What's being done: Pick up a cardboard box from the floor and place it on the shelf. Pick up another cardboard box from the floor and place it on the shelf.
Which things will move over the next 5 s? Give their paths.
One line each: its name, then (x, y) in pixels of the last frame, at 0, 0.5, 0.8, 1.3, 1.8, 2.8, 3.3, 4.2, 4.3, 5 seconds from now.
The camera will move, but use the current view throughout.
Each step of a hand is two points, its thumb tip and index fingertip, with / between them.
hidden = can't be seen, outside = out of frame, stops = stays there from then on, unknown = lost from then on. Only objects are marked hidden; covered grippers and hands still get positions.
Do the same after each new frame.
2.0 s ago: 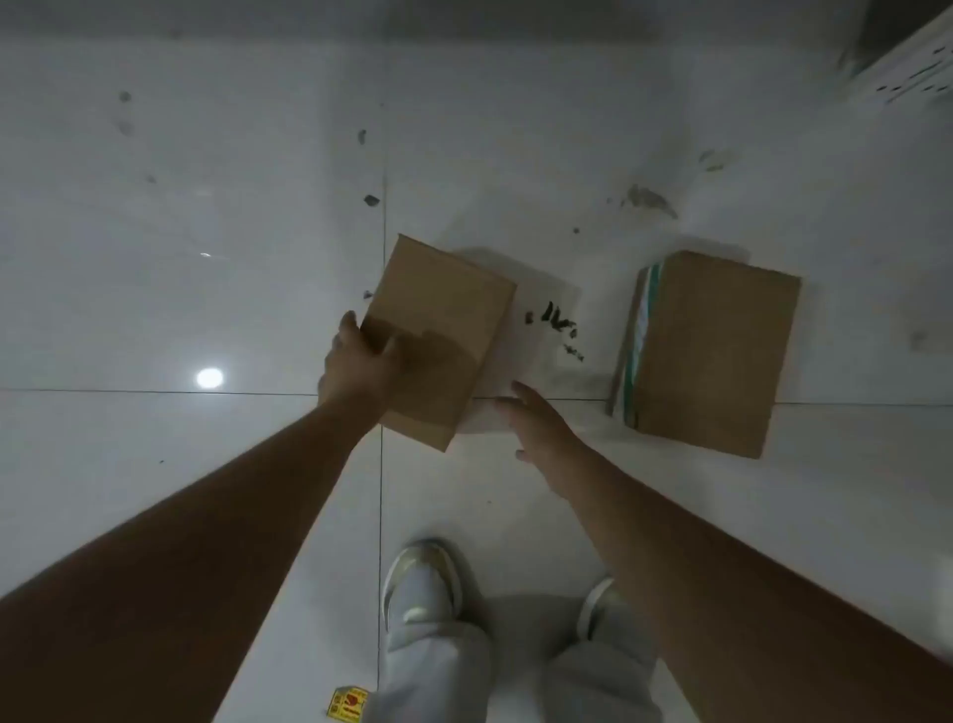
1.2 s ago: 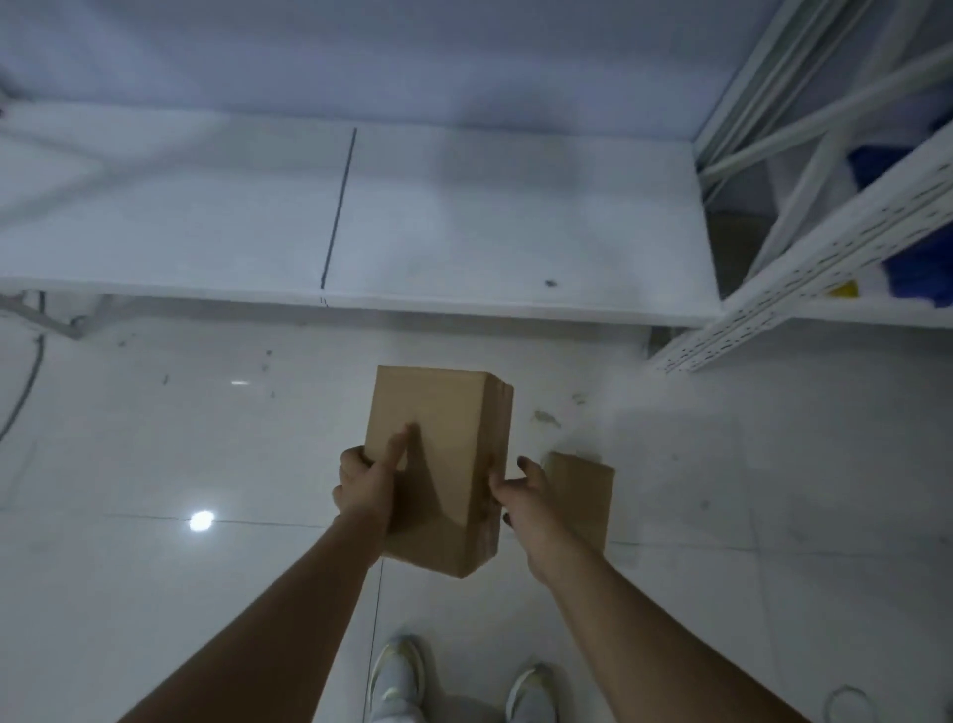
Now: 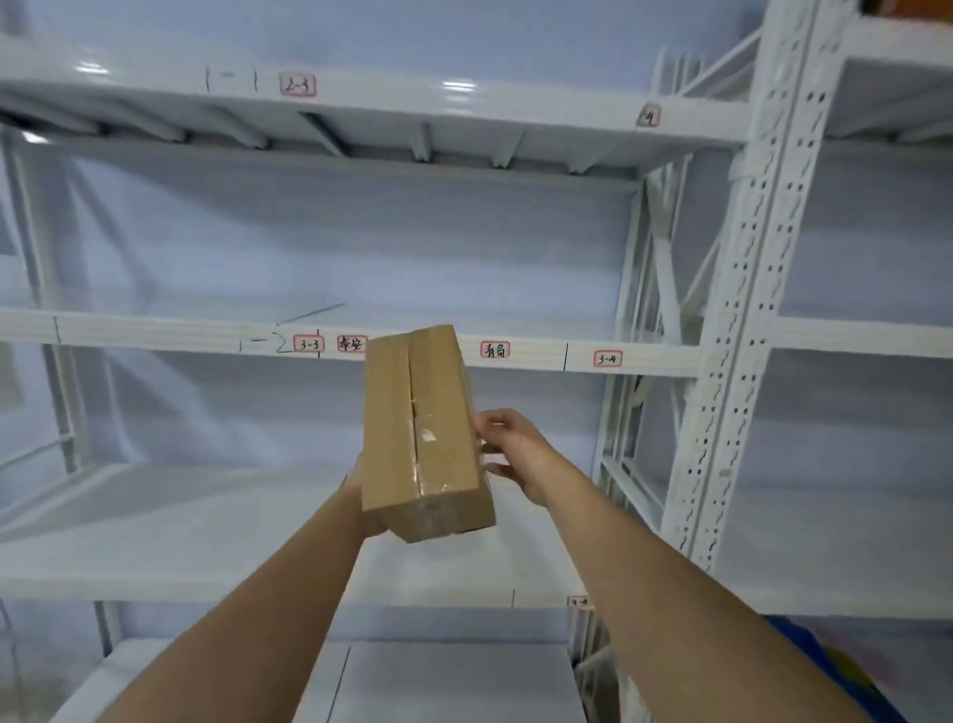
cardboard box with white label: (424, 434) (447, 318) (454, 294) (452, 260) (448, 216) (454, 248) (473, 261) (488, 258) stops
right hand: (472, 421)/(472, 426) (485, 319)/(480, 329) (508, 296)/(510, 269) (510, 271)/(517, 250) (506, 253)/(510, 224) (518, 305)/(509, 267) (517, 326)/(513, 287) (538, 378)/(530, 379) (534, 416)/(532, 410) outside

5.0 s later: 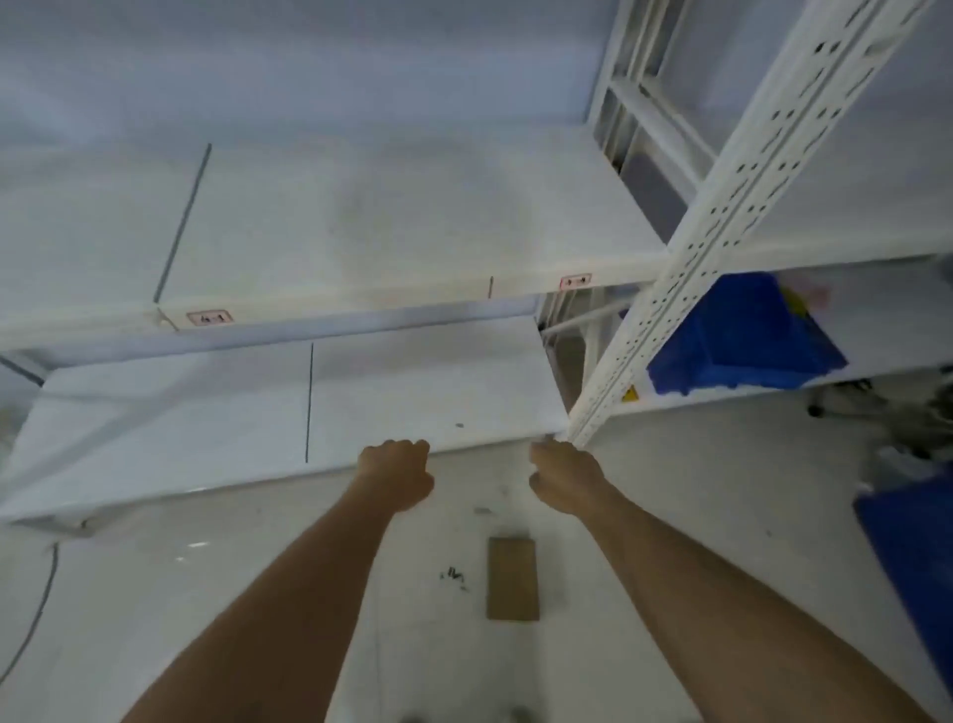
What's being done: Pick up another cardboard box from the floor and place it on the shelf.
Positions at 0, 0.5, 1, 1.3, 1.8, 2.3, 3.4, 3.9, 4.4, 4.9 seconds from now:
cardboard box marked 2-4: (512, 578) (512, 578) (512, 578) (511, 580) (504, 580) (492, 470) outside hidden hidden hidden
left hand: (425, 467)/(419, 452) (463, 603)/(456, 596) (485, 614)/(476, 607) (494, 587)/(486, 583) (488, 573)/(477, 583) (447, 433)/(441, 443) unknown
right hand: (540, 471)/(539, 465) (535, 599)/(533, 589) (537, 622)/(543, 614) (527, 587)/(528, 590) (540, 580)/(534, 595) (528, 460)/(511, 468) unknown

